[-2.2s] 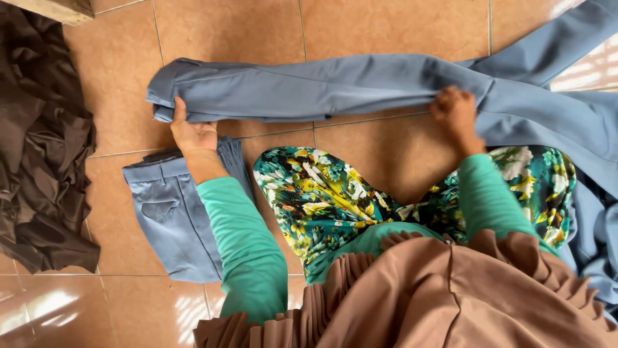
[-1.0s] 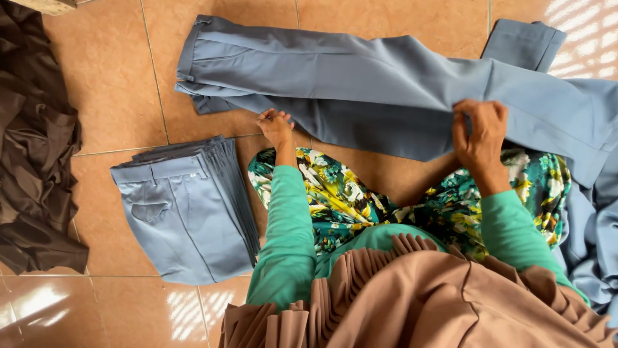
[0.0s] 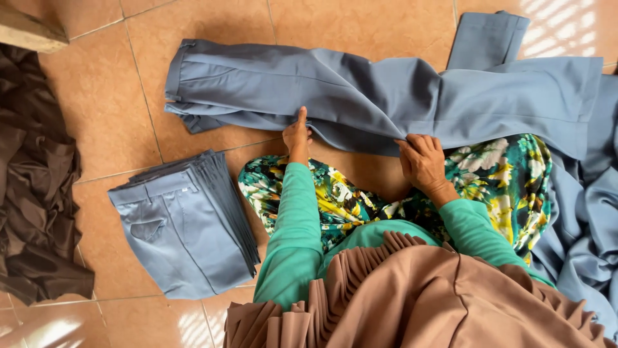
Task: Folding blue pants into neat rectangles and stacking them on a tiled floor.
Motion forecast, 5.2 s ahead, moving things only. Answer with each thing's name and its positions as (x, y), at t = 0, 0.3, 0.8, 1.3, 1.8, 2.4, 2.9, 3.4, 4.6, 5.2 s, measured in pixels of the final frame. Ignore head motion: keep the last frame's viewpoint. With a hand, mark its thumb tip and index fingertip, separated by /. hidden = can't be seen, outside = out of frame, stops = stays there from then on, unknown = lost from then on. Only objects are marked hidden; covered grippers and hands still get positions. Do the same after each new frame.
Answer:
blue pants: (372, 99) (375, 95) (357, 85) (347, 86) (303, 80) (296, 82) (278, 86) (286, 98) (289, 95) (306, 87)
left hand: (307, 107)/(307, 121) (288, 104)/(292, 113) (225, 106)/(230, 114) (202, 117)/(206, 129) (166, 89)/(166, 99) (214, 47)/(208, 52) (161, 124)/(143, 130) (324, 152)/(318, 130) (320, 158)/(326, 154) (330, 141)/(328, 130)
right hand: (403, 147)/(399, 143) (401, 147)/(404, 140) (391, 117)/(401, 125) (398, 114)/(410, 85) (397, 72)/(402, 74) (443, 130)/(443, 105) (400, 141)/(379, 132) (431, 123)/(456, 110) (450, 96)/(466, 80) (498, 64)/(519, 47)

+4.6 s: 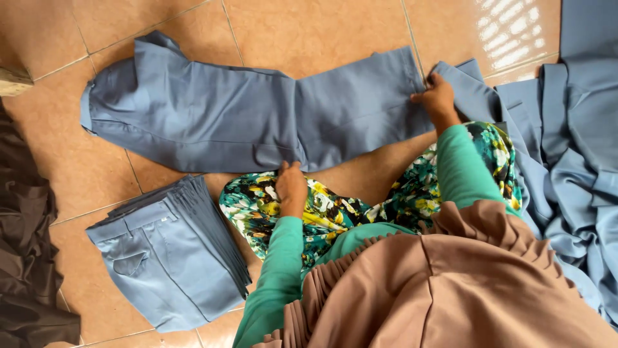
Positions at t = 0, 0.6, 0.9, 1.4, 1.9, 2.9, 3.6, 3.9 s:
blue pants: (256, 114) (269, 105) (281, 90) (289, 89) (282, 91) stops
left hand: (294, 172)/(300, 167) (302, 155)/(297, 144) (315, 144)/(312, 135) (282, 109)/(284, 97) (299, 140)/(297, 128) (294, 130)/(287, 116) (294, 141)/(297, 134) (301, 148)/(298, 135)
right hand: (410, 99)/(422, 83) (443, 67)/(459, 50) (469, 87)/(479, 76) (503, 6)/(511, 2) (442, 105)/(464, 81) outside (458, 95)/(470, 96) (446, 97)/(461, 91)

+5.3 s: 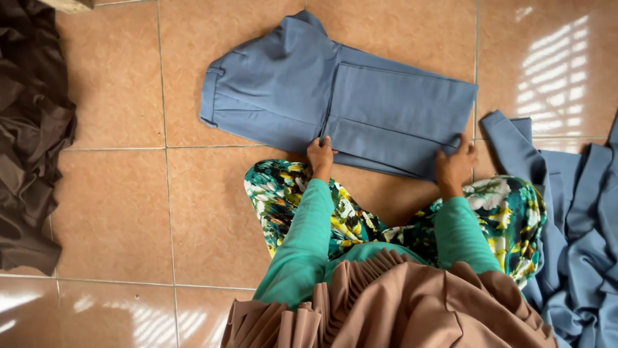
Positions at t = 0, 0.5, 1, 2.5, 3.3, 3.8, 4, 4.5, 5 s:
blue pants: (338, 104) (373, 110) (368, 104) (344, 108) (327, 103) (332, 101) (371, 103) (388, 106) (375, 106)
left hand: (329, 136)/(328, 140) (278, 130)/(278, 119) (268, 133)/(254, 133) (248, 124)/(246, 120) (214, 117)/(183, 134) (340, 148)/(334, 129) (373, 153)/(369, 133) (330, 114)/(336, 120) (313, 134)/(305, 124)
right hand: (438, 152)/(460, 134) (499, 154)/(503, 134) (293, 155)/(284, 122) (272, 95)/(294, 78) (430, 134)/(434, 122) (454, 135)/(457, 128) (507, 118)/(512, 101) (377, 110)/(385, 86) (397, 155)/(411, 131)

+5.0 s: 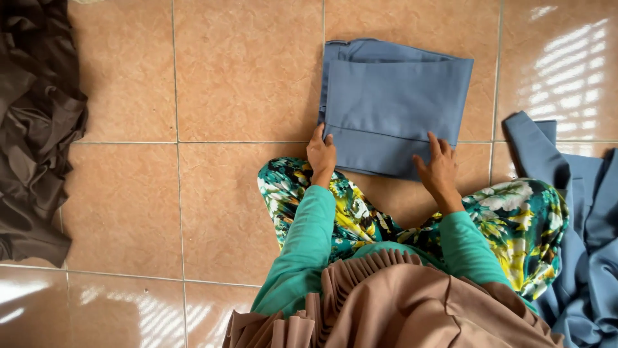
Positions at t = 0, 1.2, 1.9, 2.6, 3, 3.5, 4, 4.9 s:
blue pants: (394, 108) (343, 141) (390, 110) (396, 108) (403, 107) (403, 108) (402, 107) (404, 113)
left hand: (329, 135)/(321, 124) (353, 138)/(336, 122) (377, 167)/(368, 173) (351, 157)/(341, 159) (331, 156)/(331, 150) (340, 160)/(334, 159) (335, 161)/(332, 160) (349, 154)/(329, 164)
right hand: (414, 158)/(430, 134) (396, 181)/(393, 185) (420, 173)/(450, 150) (427, 178)/(434, 177) (446, 173)/(450, 174) (448, 173)/(452, 174) (449, 173)/(450, 173) (445, 183)/(458, 169)

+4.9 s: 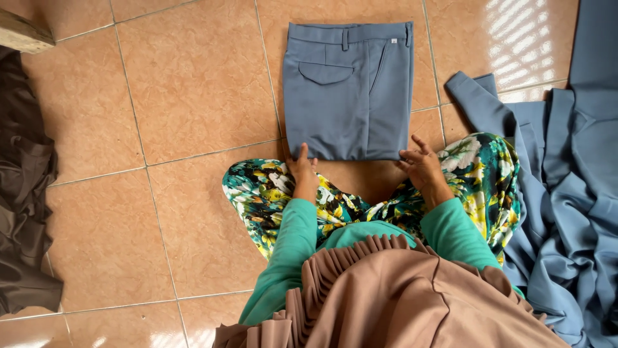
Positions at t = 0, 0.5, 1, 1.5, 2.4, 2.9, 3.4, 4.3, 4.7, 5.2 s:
blue pants: (348, 93) (364, 110) (334, 118) (172, 173) (166, 196) (173, 197) stops
left hand: (305, 143)/(291, 157) (340, 143)/(337, 155) (321, 149)/(310, 151) (132, 218)/(129, 214) (197, 199)/(172, 195) (232, 135)/(208, 128) (313, 109)/(293, 93) (566, 219)/(587, 199) (617, 259)/outside (596, 188)/(564, 153)
right hand: (401, 153)/(413, 137) (408, 170)/(404, 157) (408, 118)/(400, 122) (214, 95)/(213, 73) (226, 146)/(226, 130) (256, 129)/(252, 106) (339, 107)/(344, 84) outside outside (548, 176)/(558, 173)

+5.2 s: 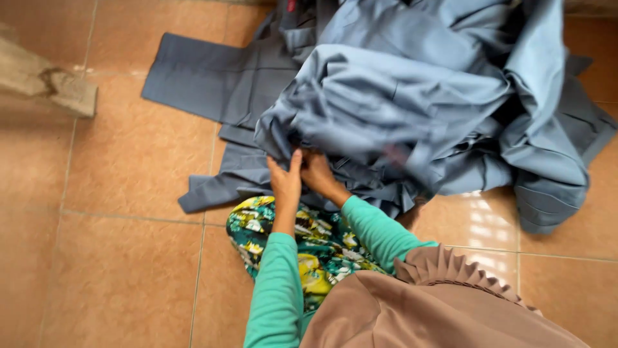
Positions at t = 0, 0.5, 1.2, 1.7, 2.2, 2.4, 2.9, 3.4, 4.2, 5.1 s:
blue pants: (386, 106) (338, 131) (257, 191) (240, 210) (205, 245) (213, 239) (192, 265) (201, 258) (180, 298) (150, 344)
left hand: (297, 152)/(272, 156) (221, 168)/(219, 164) (174, 265)/(185, 251) (187, 301)/(191, 299) outside/(173, 345) (180, 318)/(183, 335) outside (189, 333)/(207, 326) outside (195, 337)/(179, 331)
right hand: (292, 163)/(292, 155) (327, 211)/(321, 187) (231, 225)/(216, 208) (206, 276)/(209, 268) (195, 339)/(163, 327) (219, 316)/(192, 310) (223, 299)/(201, 307) (227, 299)/(214, 303) (230, 293)/(205, 301) (202, 268)/(184, 262)

